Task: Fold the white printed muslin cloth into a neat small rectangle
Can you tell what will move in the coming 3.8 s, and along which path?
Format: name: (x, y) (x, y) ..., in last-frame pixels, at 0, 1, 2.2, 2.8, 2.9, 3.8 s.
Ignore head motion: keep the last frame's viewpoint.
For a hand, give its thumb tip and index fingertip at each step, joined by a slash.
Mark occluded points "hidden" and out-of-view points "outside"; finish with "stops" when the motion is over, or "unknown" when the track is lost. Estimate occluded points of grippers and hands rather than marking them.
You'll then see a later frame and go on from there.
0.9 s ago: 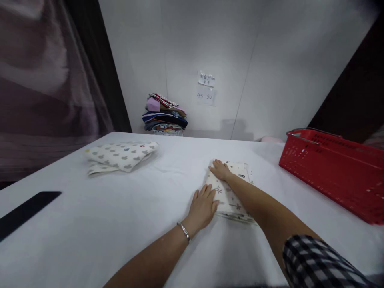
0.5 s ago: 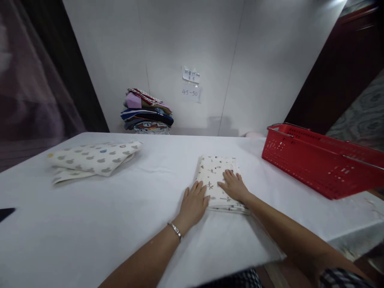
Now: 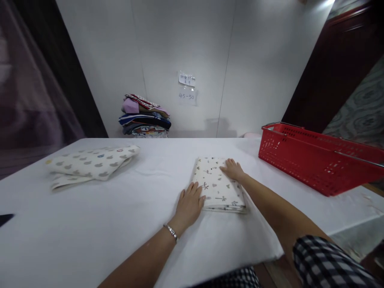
white printed muslin cloth: (217, 184) (217, 184) (228, 194) (227, 198) (227, 198) (225, 190)
left hand: (203, 197)/(203, 189) (196, 187)/(192, 181) (210, 187)/(207, 193) (222, 191)/(219, 193) (221, 193)/(218, 193) (217, 193)/(220, 186)
right hand: (221, 167)/(223, 163) (236, 179)/(235, 187) (241, 181)/(240, 179) (226, 187)/(223, 183) (224, 188)/(223, 183) (225, 192)/(226, 178)

